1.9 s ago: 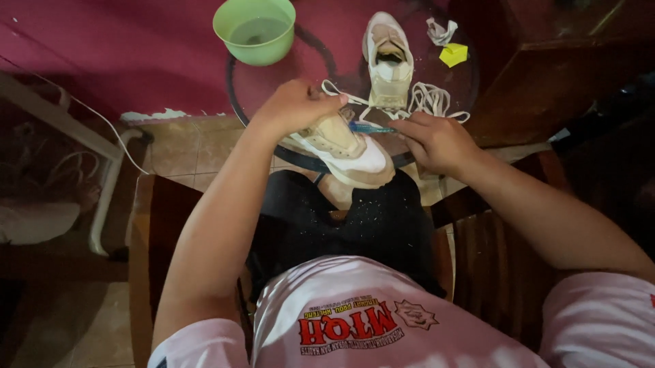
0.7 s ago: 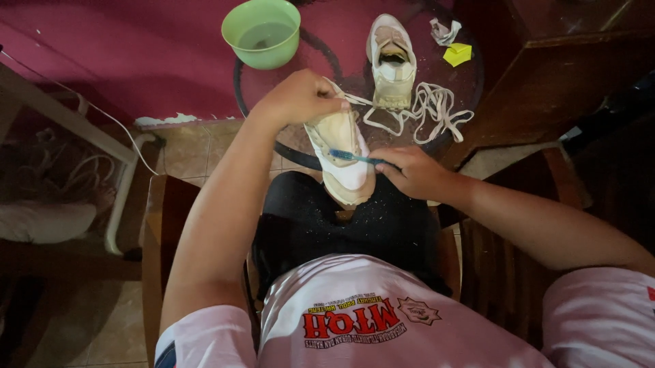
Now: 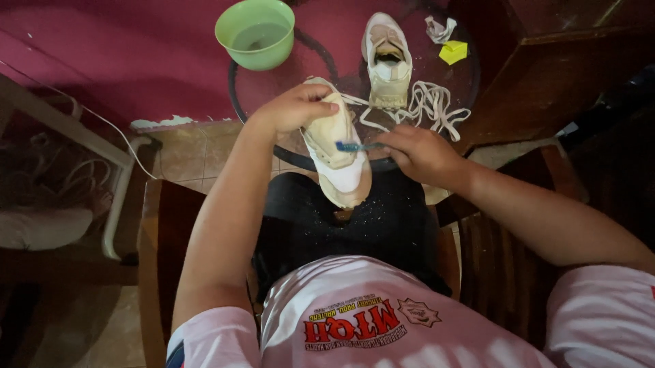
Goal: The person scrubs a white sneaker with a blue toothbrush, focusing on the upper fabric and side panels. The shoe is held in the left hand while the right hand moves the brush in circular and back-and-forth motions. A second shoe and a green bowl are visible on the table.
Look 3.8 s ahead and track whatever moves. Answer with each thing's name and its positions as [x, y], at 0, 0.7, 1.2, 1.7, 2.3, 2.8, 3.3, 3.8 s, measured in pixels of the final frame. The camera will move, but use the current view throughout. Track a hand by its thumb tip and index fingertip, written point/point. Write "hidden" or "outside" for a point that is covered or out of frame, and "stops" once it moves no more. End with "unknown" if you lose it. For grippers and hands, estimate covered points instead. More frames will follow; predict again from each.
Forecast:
blue toothbrush: [369, 146] [364, 137] [371, 105] [363, 121] [365, 141] [363, 126] [361, 130] [363, 131]
left hand: [341, 106]/[340, 106] [340, 93]/[339, 100] [341, 97]/[341, 106] [334, 92]/[334, 102] [339, 98]/[341, 103] stops
right hand: [388, 148]/[373, 136] [392, 146]/[372, 132] [399, 120]/[380, 104] [393, 137]/[374, 122] [395, 148]/[378, 142] [393, 136]/[382, 130] [395, 136]/[370, 121] [397, 134]/[370, 119]

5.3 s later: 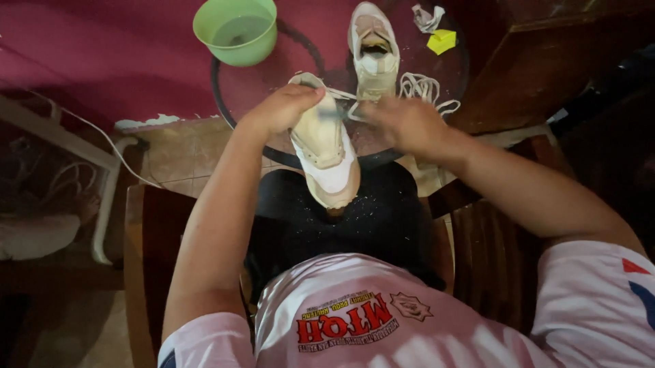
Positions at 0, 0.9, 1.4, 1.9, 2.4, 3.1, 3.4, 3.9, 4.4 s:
blue toothbrush: [352, 114] [364, 90] [355, 118] [350, 133] [350, 127] [342, 139] [344, 127] [360, 93] [352, 94]
left hand: [324, 90]/[322, 106] [329, 89]/[327, 109] [328, 96]/[324, 113] [321, 92]/[318, 110] [327, 89]/[324, 108] [311, 62]/[330, 107] [302, 57]/[326, 109] [303, 59]/[325, 105] [299, 57]/[329, 80]
right hand: [383, 132]/[356, 112] [392, 104]/[372, 89] [386, 122]/[362, 107] [377, 137]/[364, 128] [382, 133]/[369, 127] [375, 138]/[354, 129] [380, 142]/[345, 120] [386, 112]/[370, 92] [374, 125]/[363, 97]

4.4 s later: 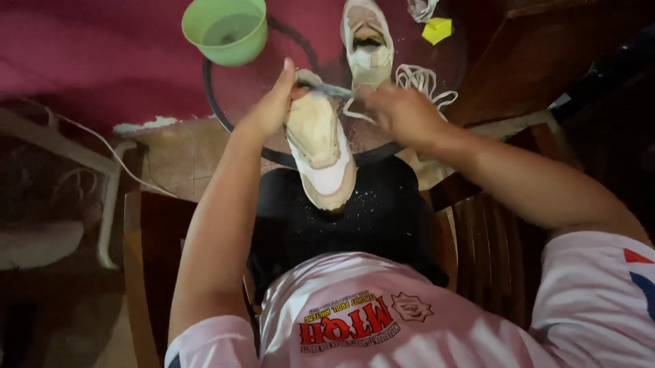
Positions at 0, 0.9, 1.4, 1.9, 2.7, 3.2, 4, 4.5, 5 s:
blue toothbrush: [345, 93] [346, 103] [342, 124] [345, 139] [348, 102] [336, 98] [333, 94] [323, 98] [325, 99]
left hand: [288, 59]/[321, 80] [317, 96]/[314, 103] [316, 93]/[316, 97] [315, 94]/[315, 101] [315, 94]/[313, 106] [316, 95]/[302, 105] [315, 98]/[305, 109] [315, 97]/[321, 110] [313, 96]/[317, 105]
right hand: [369, 124]/[356, 96] [375, 117]/[366, 111] [357, 114]/[374, 139] [374, 143]/[350, 134] [387, 96]/[360, 89] [343, 96]/[332, 90] [335, 99]/[331, 88] [324, 101]/[326, 86] [327, 108]/[334, 81]

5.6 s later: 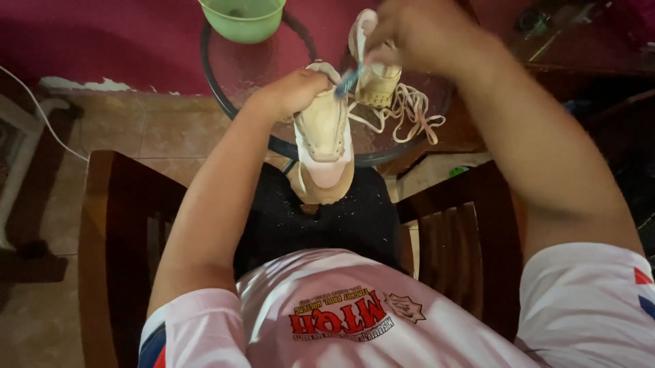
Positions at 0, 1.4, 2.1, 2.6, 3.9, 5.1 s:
blue toothbrush: [362, 70] [377, 93] [346, 84] [350, 111] [351, 88] [359, 92]
left hand: [329, 84]/[314, 89] [315, 100]/[319, 98] [316, 82]/[309, 103] [321, 86]/[299, 91] [311, 97]/[307, 99] [324, 101]/[303, 97]
right hand: [371, 63]/[369, 54] [385, 97]/[385, 87] [351, 84]/[359, 81] [350, 119]/[360, 117] [352, 88]/[358, 86] [362, 91]/[367, 93]

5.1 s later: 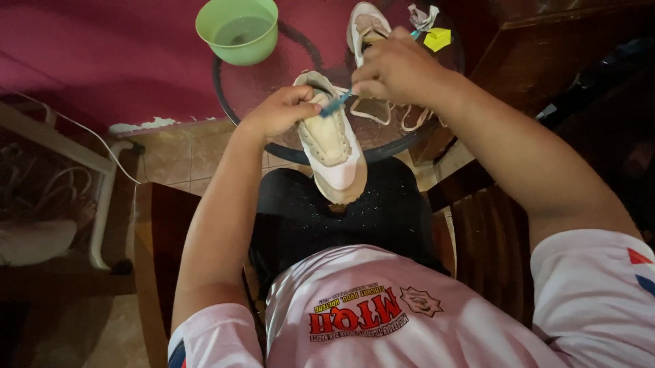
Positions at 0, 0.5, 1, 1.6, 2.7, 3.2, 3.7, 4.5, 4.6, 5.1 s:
white and beige sneaker: [331, 138] [330, 141] [329, 139] [329, 140] [330, 140] [331, 141] [330, 140] [325, 123] stops
blue toothbrush: [352, 93] [346, 122] [348, 97] [348, 115] [353, 114] [346, 106] [361, 75] [402, 117] [408, 117] [345, 157]
left hand: [321, 108]/[299, 109] [320, 110]/[304, 110] [324, 105]/[305, 108] [324, 107]/[306, 109] [324, 103]/[308, 106] [323, 102]/[308, 106] [323, 100]/[306, 105] [299, 89]/[290, 75] [302, 119]/[298, 97] [340, 186]/[334, 173]
right hand: [355, 92]/[361, 92] [348, 127]/[339, 119] [350, 97]/[364, 90] [349, 112]/[364, 111] [357, 117]/[357, 109] [346, 108]/[356, 99] [368, 70]/[378, 66] [440, 129]/[416, 106] [435, 127]/[421, 106] [372, 153]/[359, 143]

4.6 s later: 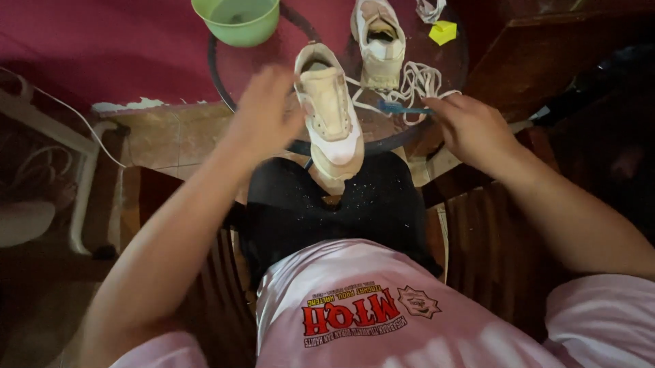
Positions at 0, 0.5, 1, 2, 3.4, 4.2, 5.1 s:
white and beige sneaker: [329, 110] [327, 107] [330, 108] [328, 108] [312, 109] stops
blue toothbrush: [412, 110] [345, 148] [352, 149] [355, 148] [353, 109] [349, 120] [378, 86]
left hand: [304, 107]/[301, 83] [341, 178]/[335, 164] [346, 180]/[336, 163] [324, 187]/[309, 158] [294, 153]/[271, 115] [292, 149]/[275, 112] [289, 148]/[275, 115]
right hand: [439, 122]/[426, 100] [373, 146]/[361, 135] [379, 150]/[368, 146] [384, 140]/[370, 141] [385, 123]/[363, 106] [390, 108]/[375, 100] [399, 99]/[389, 85]

